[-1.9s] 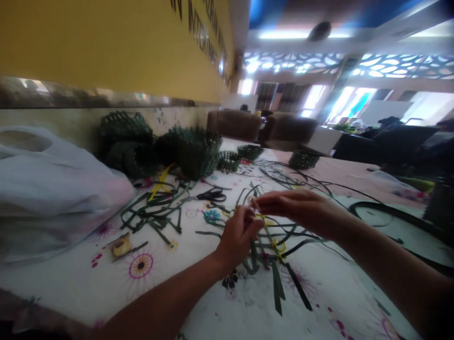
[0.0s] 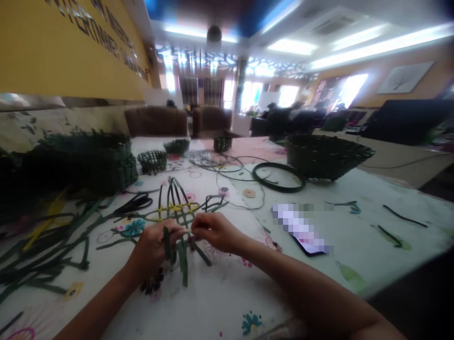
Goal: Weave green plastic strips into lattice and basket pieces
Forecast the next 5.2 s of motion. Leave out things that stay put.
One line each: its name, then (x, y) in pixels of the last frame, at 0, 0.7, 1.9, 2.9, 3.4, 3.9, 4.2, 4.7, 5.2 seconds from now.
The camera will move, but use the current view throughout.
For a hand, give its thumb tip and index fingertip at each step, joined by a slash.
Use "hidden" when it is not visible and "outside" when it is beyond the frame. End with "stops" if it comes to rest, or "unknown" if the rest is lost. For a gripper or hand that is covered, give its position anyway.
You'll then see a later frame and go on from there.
left hand: (184, 232)/(184, 238) (181, 227)/(180, 229) (176, 243)/(182, 236) (178, 247)/(178, 247) (175, 249)/(176, 248) (176, 242)/(177, 243) (174, 240)/(179, 242) (178, 238)/(178, 243) (173, 240)/(177, 235)
right hand: (195, 233)/(194, 236) (198, 228)/(197, 232) (190, 231)/(188, 237) (188, 237)/(188, 241) (187, 236)/(187, 241) (186, 237)/(186, 238) (184, 237)/(186, 239) (185, 238)/(187, 242) (185, 234)/(184, 236)

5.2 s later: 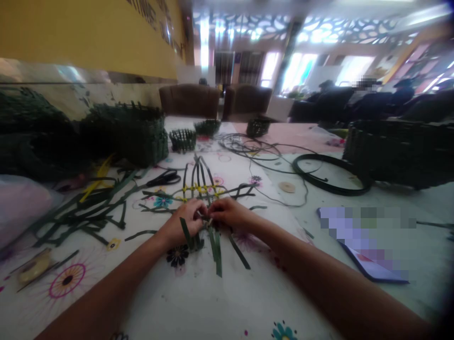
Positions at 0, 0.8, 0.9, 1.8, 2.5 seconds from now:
left hand: (199, 220)/(204, 215) (209, 224)/(208, 226) (210, 224)/(208, 228) (203, 219)/(205, 223) (197, 198)/(199, 196)
right hand: (212, 216)/(211, 218) (213, 222)/(213, 223) (213, 221)/(213, 223) (210, 224)/(209, 228) (207, 225)/(208, 228)

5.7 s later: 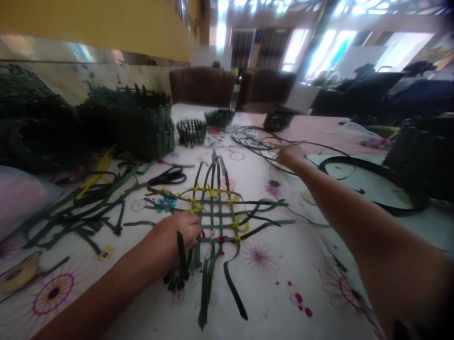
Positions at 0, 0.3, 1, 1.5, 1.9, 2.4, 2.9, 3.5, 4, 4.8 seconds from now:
short yellow strip: (275, 151) (272, 173) (213, 219) (213, 229) hidden hidden hidden hidden hidden hidden
right hand: (280, 157)/(281, 155) (287, 181)/(282, 183) (226, 230)/(224, 239) (223, 236)/(219, 232) (220, 231)/(218, 239) (216, 235)/(215, 240) (216, 235)/(216, 241) (220, 242)/(215, 246) (220, 238)/(218, 244) (220, 238)/(215, 242)

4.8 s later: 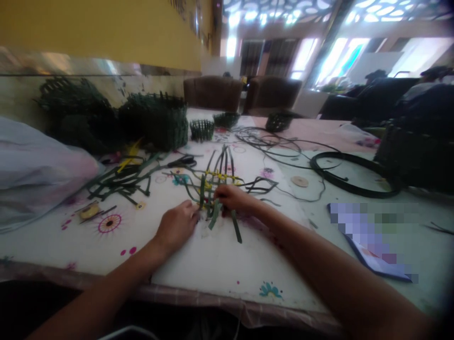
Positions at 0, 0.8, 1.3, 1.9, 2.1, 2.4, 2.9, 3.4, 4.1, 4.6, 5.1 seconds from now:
left hand: (198, 212)/(199, 217) (205, 205)/(203, 206) (207, 200)/(207, 204) (207, 204)/(208, 188) (200, 210)/(199, 188) (197, 189)/(200, 188) (207, 201)/(208, 207) (207, 202)/(209, 205) (199, 200)/(203, 198) (208, 202)/(211, 201) (206, 202)/(210, 202)
right hand: (222, 201)/(217, 203) (221, 200)/(216, 202) (218, 200)/(215, 203) (216, 200)/(214, 203) (217, 200)/(214, 203) (218, 200)/(214, 204) (216, 200)/(215, 203) (213, 200)/(212, 203) (212, 200)/(207, 198) (212, 198)/(216, 203) (212, 203)/(212, 207)

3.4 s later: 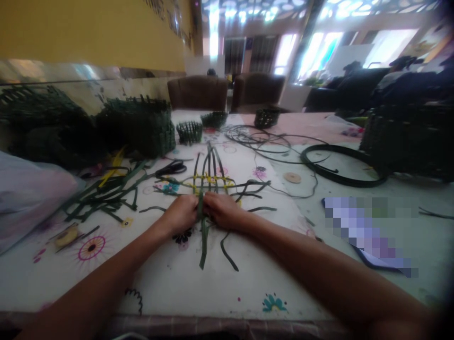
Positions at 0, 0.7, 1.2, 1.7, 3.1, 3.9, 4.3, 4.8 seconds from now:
left hand: (199, 211)/(201, 214) (191, 210)/(194, 207) (200, 211)/(203, 210) (198, 211)/(202, 211) (202, 213)/(203, 217) (201, 212)/(199, 217) (199, 213)/(199, 217) (195, 204)/(200, 205)
right hand: (205, 208)/(204, 211) (204, 208)/(199, 207) (203, 206)/(209, 211) (204, 212)/(204, 216) (205, 212)/(207, 216) (209, 213)/(208, 217) (205, 220)/(203, 222) (203, 216)/(199, 221)

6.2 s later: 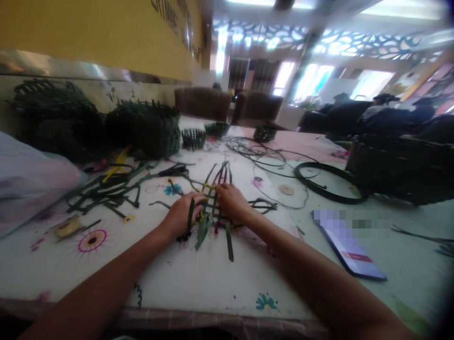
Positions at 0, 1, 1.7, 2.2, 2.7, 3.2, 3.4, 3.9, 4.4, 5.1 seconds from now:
left hand: (202, 204)/(208, 201) (202, 212)/(211, 208) (201, 215)/(211, 208) (210, 209)/(209, 207) (216, 205)/(216, 191) (217, 203)/(215, 194) (217, 203)/(215, 194) (216, 205)/(215, 195) (216, 204)/(214, 194) (208, 206)/(213, 202)
right hand: (221, 198)/(216, 192) (218, 201)/(215, 199) (219, 201)/(215, 200) (222, 198)/(218, 196) (221, 201)/(218, 197) (221, 201)/(219, 199) (221, 201)/(219, 199) (221, 200)/(218, 197) (227, 203)/(224, 201) (228, 204)/(224, 203)

